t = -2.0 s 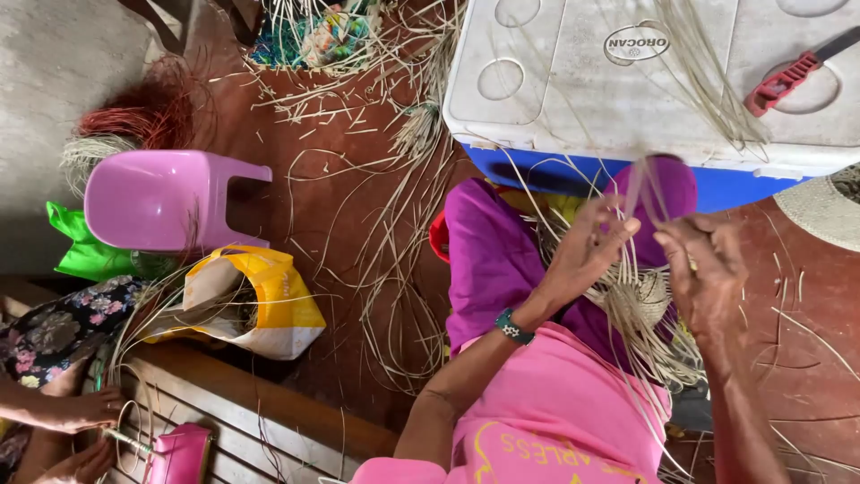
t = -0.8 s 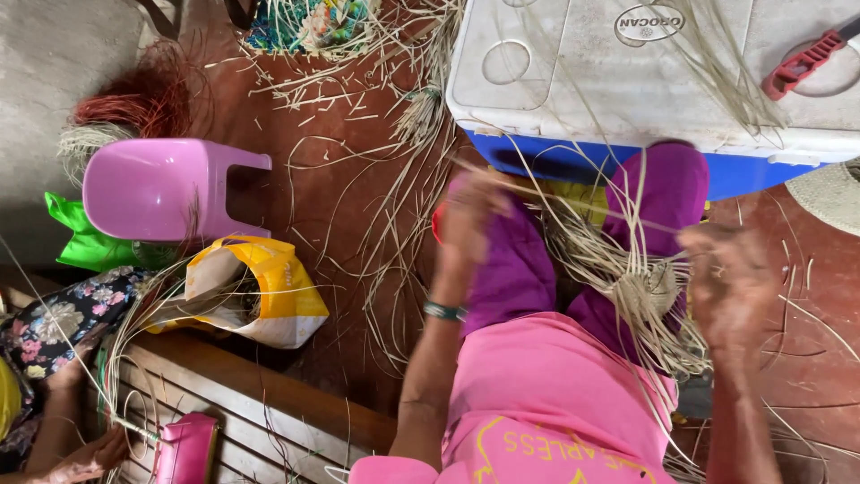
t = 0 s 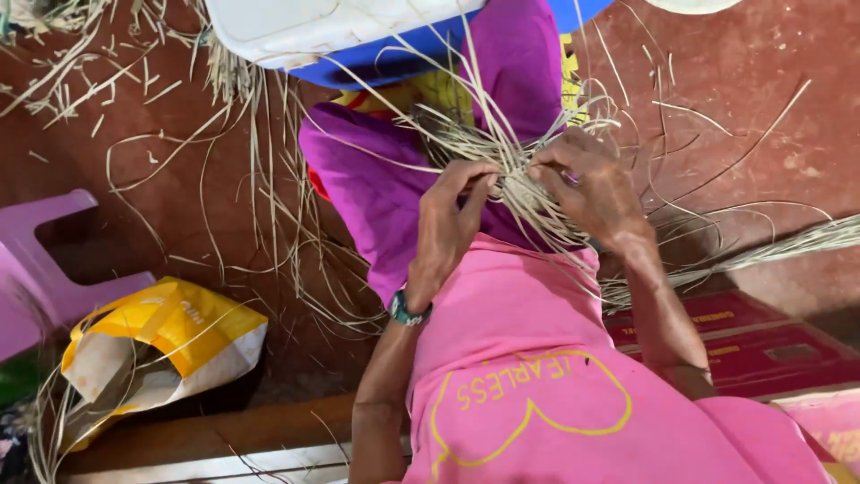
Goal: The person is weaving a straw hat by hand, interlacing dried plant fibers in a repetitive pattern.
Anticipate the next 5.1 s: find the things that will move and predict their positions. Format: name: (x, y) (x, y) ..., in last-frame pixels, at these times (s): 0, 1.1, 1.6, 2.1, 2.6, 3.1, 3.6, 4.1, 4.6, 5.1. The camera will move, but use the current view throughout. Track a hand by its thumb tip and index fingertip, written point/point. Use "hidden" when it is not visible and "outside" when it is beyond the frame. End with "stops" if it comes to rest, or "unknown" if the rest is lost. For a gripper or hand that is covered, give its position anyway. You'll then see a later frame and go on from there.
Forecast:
partly woven straw hat: (527, 181) (528, 173) (517, 175) (521, 181) (515, 177) (512, 189) (508, 199) (504, 200) (487, 229) (503, 223)
left hand: (493, 179)/(498, 168) (497, 180)/(497, 182) (490, 182)/(490, 183) (488, 181)/(486, 184) (492, 186)/(484, 188) (498, 205)/(507, 196) (492, 200)/(501, 194) (493, 201)/(506, 197) (496, 203)/(506, 211) (497, 199)/(507, 212)
right hand: (537, 172)/(534, 164) (527, 190)/(516, 153) (514, 187)/(488, 162) (507, 188)/(493, 173) (492, 173)/(491, 172) (491, 199)/(483, 181) (502, 212)/(499, 194) (496, 199)/(489, 169) (575, 308)/(487, 205) (518, 220)/(505, 209)

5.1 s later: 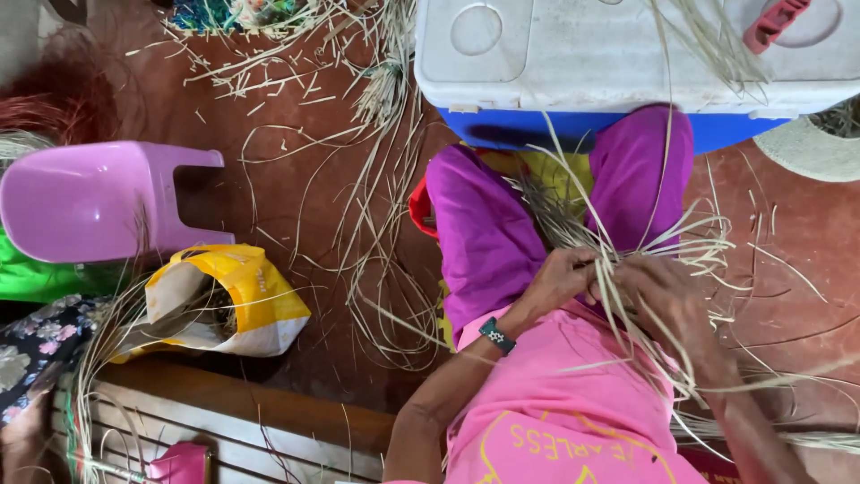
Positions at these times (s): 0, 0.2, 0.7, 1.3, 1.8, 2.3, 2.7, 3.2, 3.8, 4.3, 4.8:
left hand: (610, 264)/(615, 278) (615, 268)/(613, 282) (594, 256)/(612, 266) (612, 255)/(614, 256) (619, 249)/(617, 263) (623, 251)/(618, 263) (627, 266)/(617, 275) (609, 272)/(597, 279) (621, 270)/(607, 281) (633, 257)/(606, 277) (601, 235)/(596, 237)
right hand: (624, 289)/(616, 274) (639, 340)/(624, 267) (619, 269)/(616, 246) (625, 247)/(636, 259) (642, 259)/(639, 262) (661, 276)/(658, 264) (592, 326)/(607, 317) (573, 299)/(593, 293) outside (786, 133)/(815, 125) (737, 114)/(742, 87)

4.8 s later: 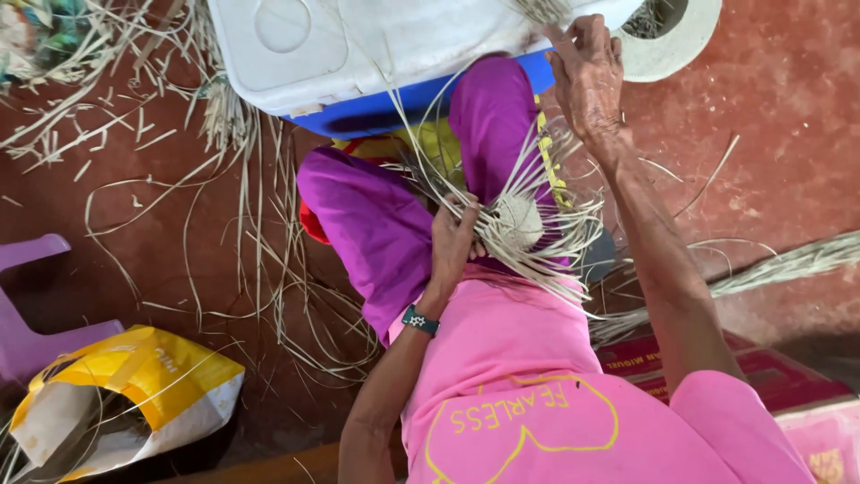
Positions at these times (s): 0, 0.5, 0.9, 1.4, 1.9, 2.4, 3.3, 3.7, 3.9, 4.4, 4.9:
dried straw strand: hidden hidden hidden outside outside (487, 4) (479, 151) hidden hidden hidden hidden
left hand: (476, 202)/(474, 204) (397, 186)/(398, 186) (393, 172)/(382, 166) (407, 143)/(370, 125) (417, 189)/(396, 173) (389, 197)/(334, 176) (454, 231)/(466, 231) (444, 274)/(457, 266) (447, 223)/(449, 214) (474, 221)/(480, 215) (457, 231)/(459, 226)
right hand: (551, 49)/(545, 23) (546, 47)/(543, 32) (547, 26)/outside (527, 27)/(528, 21) (513, 19)/(515, 17) (538, 58)/(547, 65) (481, 215)/(469, 212) (558, 48)/(552, 31) (492, 211)/(445, 185) (493, 233)/(479, 214) (479, 231)/(472, 232)

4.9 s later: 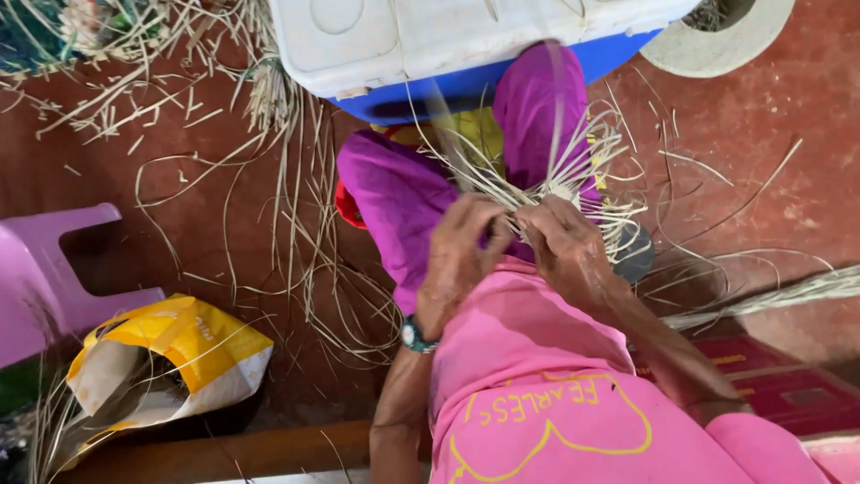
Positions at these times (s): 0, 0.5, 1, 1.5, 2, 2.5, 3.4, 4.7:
partly woven straw hat: (551, 208) (551, 217) (553, 224) (553, 221) (554, 223) (553, 219) (553, 228) (553, 231)
dried straw strand: hidden (452, 203) (444, 215) (428, 168) (422, 160) (412, 160) (434, 154) (430, 163)
left hand: (501, 221)/(504, 215) (382, 211)/(383, 190) (514, 216)/(515, 209) (525, 213)/(524, 220) (520, 214)/(519, 225) (518, 210)/(518, 217) (521, 218)/(521, 221) (524, 223)/(530, 223)
right hand: (523, 222)/(517, 222) (579, 214)/(565, 211) (541, 209)/(538, 205) (536, 202)/(543, 190) (532, 216)/(537, 183) (534, 208)/(522, 178) (545, 227)/(523, 200) (534, 242)/(529, 231)

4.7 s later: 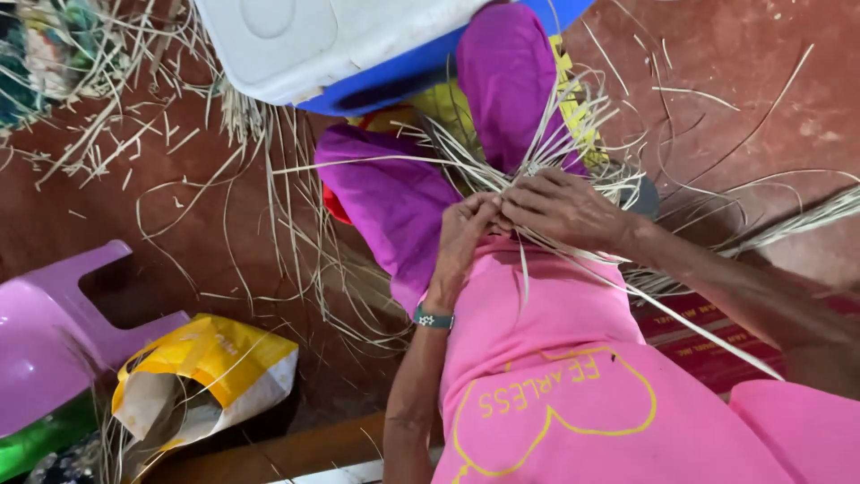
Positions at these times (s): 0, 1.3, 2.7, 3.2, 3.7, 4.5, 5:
left hand: (500, 200)/(508, 199) (502, 215)/(499, 194) (518, 196)/(512, 208) (516, 194)/(518, 199) (526, 203)/(513, 212) (519, 193)/(500, 213) (532, 204)/(527, 211)
right hand: (508, 222)/(501, 212) (455, 194)/(461, 202) (525, 192)/(531, 183) (534, 178)/(535, 180) (521, 249)/(526, 226) (621, 203)/(621, 197) (638, 138)/(642, 104)

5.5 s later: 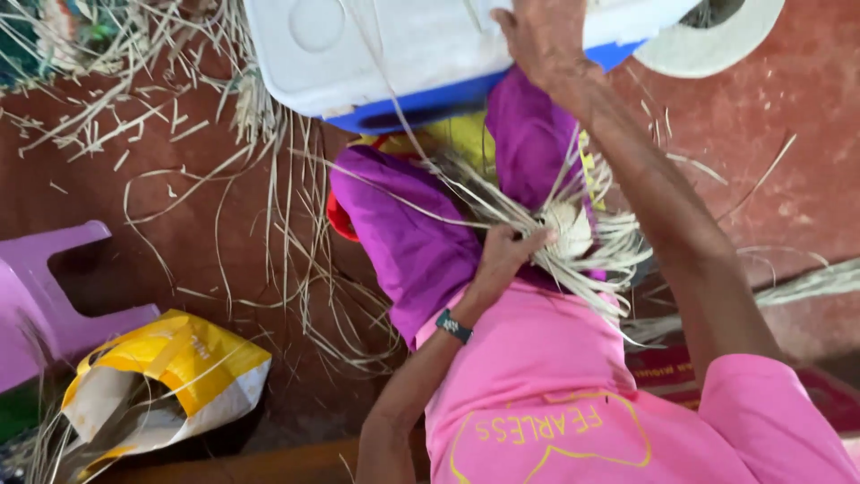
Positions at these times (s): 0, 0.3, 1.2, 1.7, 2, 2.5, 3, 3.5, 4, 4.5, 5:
partly woven straw hat: (564, 231) (554, 231) (539, 241) (518, 274) (511, 256) (515, 254) (506, 279) (514, 274) (515, 259) (520, 274) (537, 275)
dried straw strand: hidden outside (485, 142) (487, 185) (472, 235) (381, 281) (384, 292) (362, 267) (375, 264) (390, 286) (407, 286)
left hand: (551, 232)/(528, 251) (532, 223)/(508, 243) (506, 208)/(511, 204) (482, 232)/(484, 243) (414, 242)/(417, 247) (472, 253)/(467, 248) (487, 269)/(487, 268) (362, 251)/(371, 254) (473, 255)/(463, 240) (492, 264)/(499, 284) (520, 259)/(521, 271)
right hand: (487, 13)/outside (464, 16)/(484, 5) (515, 208)/(508, 204) (491, 269)/(490, 266) (518, 234)/(508, 232) (504, 254)/(502, 252) (497, 267)/(496, 261) (527, 275)/(529, 273) (511, 253)/(510, 252) (509, 254)/(512, 257) (524, 260)/(524, 255)

